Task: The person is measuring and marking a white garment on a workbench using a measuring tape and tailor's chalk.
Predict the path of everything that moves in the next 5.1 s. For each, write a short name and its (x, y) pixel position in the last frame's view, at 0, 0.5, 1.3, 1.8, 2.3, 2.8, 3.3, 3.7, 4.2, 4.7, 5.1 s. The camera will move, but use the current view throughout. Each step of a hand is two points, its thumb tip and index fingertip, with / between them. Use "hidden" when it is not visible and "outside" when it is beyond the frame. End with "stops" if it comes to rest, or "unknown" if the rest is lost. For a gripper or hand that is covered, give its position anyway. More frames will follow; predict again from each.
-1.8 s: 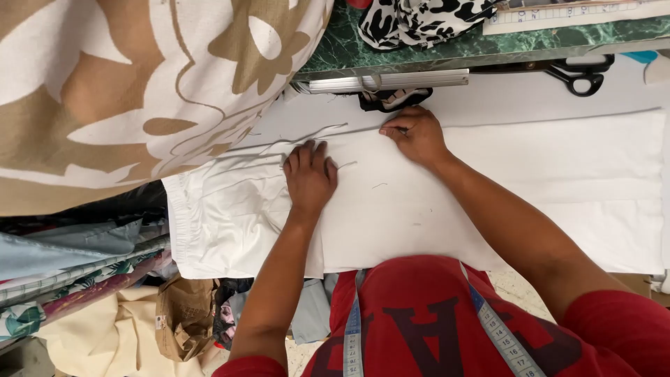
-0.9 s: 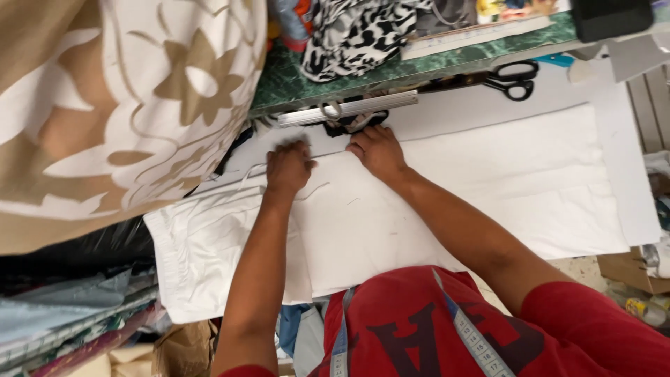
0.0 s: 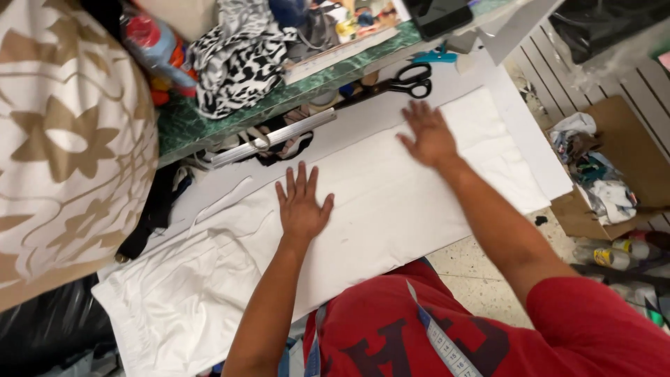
white trousers: (330, 225) (339, 210) (329, 220) stops
left hand: (332, 195)/(315, 169) (322, 191)/(308, 168) (375, 175)/(356, 153) (431, 153)/(421, 125) (498, 106)/(487, 78) (499, 105)/(494, 74) (498, 201)/(503, 167) (508, 244)/(513, 210) (498, 258)/(481, 234) (401, 283)/(379, 275) (362, 290)/(335, 286)
right hand: (398, 136)/(403, 109) (472, 93)/(479, 91) (450, 161)/(448, 135) (514, 164)/(524, 139) (518, 210)/(537, 173) (503, 226)/(514, 187) (501, 152)/(489, 133) (496, 158)/(490, 127) (503, 169)/(495, 136) (511, 173)/(498, 141) (489, 137)/(484, 105)

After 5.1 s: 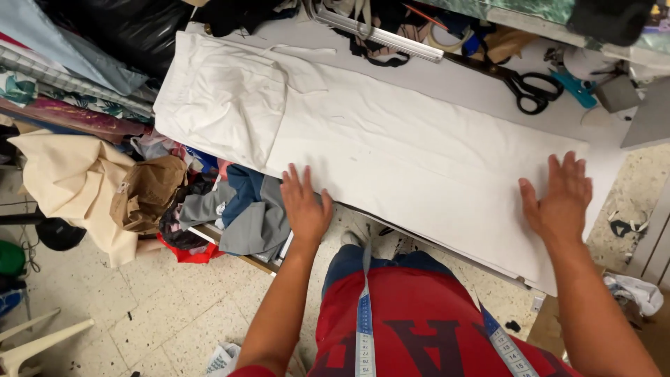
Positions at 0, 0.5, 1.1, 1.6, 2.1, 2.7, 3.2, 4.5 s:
white trousers: (351, 141) (344, 142) (303, 113) (340, 133) (321, 126) (332, 121) (324, 139) (363, 155)
left hand: (323, 192)/(309, 171) (190, 132)/(177, 136) (275, 145)/(274, 145) (263, 110)/(262, 111) (276, 137)/(286, 139) (339, 184)/(347, 167) (485, 193)/(478, 189) (522, 248)/(517, 254)

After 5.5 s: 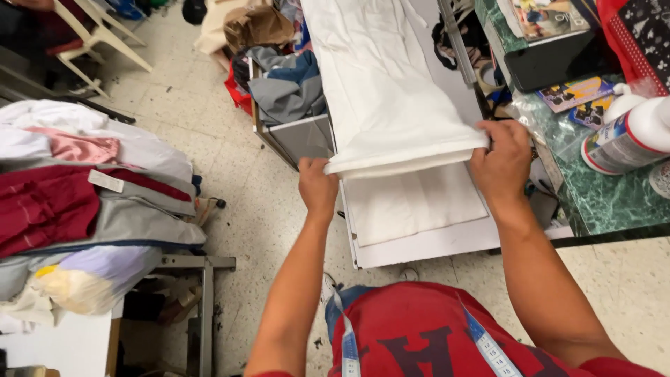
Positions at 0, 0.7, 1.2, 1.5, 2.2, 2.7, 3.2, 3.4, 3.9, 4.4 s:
white trousers: (377, 68) (386, 97) (386, 95) (386, 112) (382, 114) (391, 119) (390, 136) (387, 143) (387, 155) (392, 153)
left hand: (327, 171)/(328, 163) (347, 233)/(353, 215) (327, 210)/(330, 201) (353, 238)/(352, 226) (352, 237)/(348, 215) (350, 235)/(356, 227) (349, 251)/(356, 245) (360, 270)/(367, 268) (362, 277)/(370, 271) (362, 276)/(369, 274)
right hand: (490, 138)/(483, 125) (490, 186)/(483, 167) (510, 169)/(494, 156) (488, 206)/(477, 197) (492, 203)/(482, 200) (497, 189)/(496, 181) (499, 213)/(499, 191) (491, 225)/(487, 207) (491, 240)/(480, 231) (495, 243)/(483, 239)

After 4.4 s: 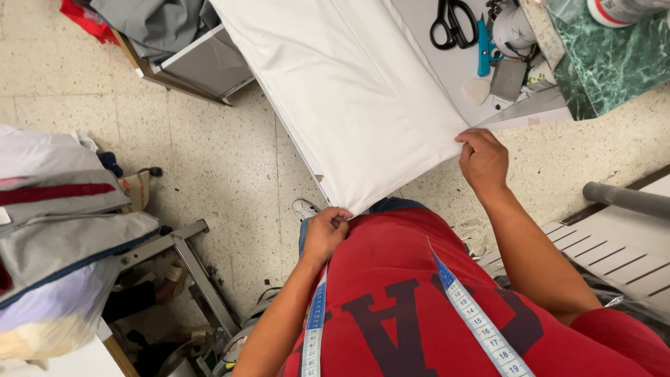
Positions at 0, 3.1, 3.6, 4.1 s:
white trousers: (330, 68) outside outside outside
left hand: (344, 223)/(351, 217) outside outside outside

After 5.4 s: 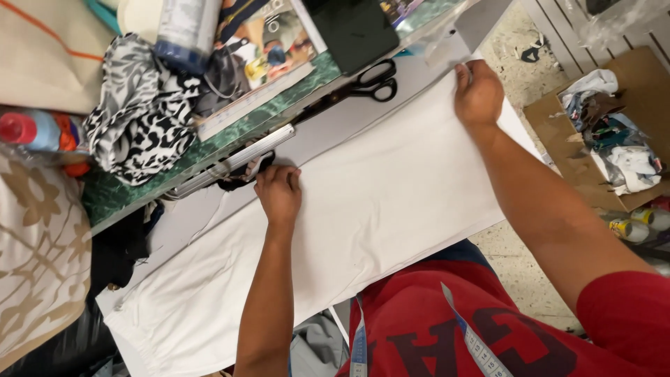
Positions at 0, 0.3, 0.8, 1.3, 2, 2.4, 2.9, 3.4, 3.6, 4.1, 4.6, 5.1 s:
white trousers: (330, 220) (336, 221) (345, 219) (345, 222) (371, 208) (356, 203) (353, 214) (337, 234) (327, 236) (347, 239) (356, 250) (360, 250)
left hand: (294, 175)/(295, 168) (362, 140)/(359, 133) (375, 130)/(369, 125) (413, 100)/(405, 89) (472, 80)/(467, 73) (469, 67)/(459, 65) (497, 88)/(479, 73) (463, 239)/(460, 219) (454, 241)/(455, 228) (467, 233)/(465, 226) (471, 230)/(465, 225) (306, 329)/(315, 333)
right hand: (461, 65)/(466, 72) (461, 64)/(467, 69) (462, 64)/(467, 68) (467, 62)/(469, 64) (480, 82)/(488, 54) (488, 114)/(497, 74) (566, 176)/(565, 157) (559, 187)/(562, 179) (567, 183)/(568, 172) (549, 200)/(544, 180) (554, 202)/(541, 188) (559, 172)/(550, 169)

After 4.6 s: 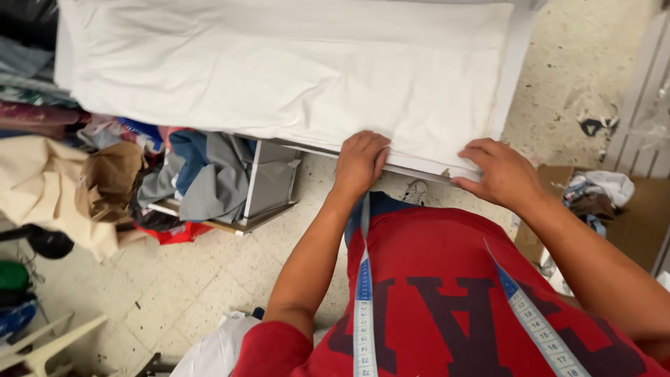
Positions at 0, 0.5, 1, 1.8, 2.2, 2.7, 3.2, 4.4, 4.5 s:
white trousers: (283, 79) (286, 82) (278, 82) (256, 66) (263, 66) (268, 68) (264, 65) (262, 62) (265, 68)
left hand: (385, 148)/(384, 140) (203, 123)/(209, 133) (187, 123)/(191, 135) (321, 132)/(308, 114) (381, 152)/(381, 137) (321, 131)/(329, 118) (346, 146)/(349, 135) (461, 167)/(466, 164) (461, 168)/(467, 163)
right hand: (461, 174)/(462, 155) (484, 149)/(480, 142) (492, 156)/(488, 155) (485, 167)/(482, 164) (479, 160)/(477, 160) (496, 143)/(490, 145) (491, 168)/(483, 170) (516, 9)/(518, 1) (510, 12)/(514, 5)

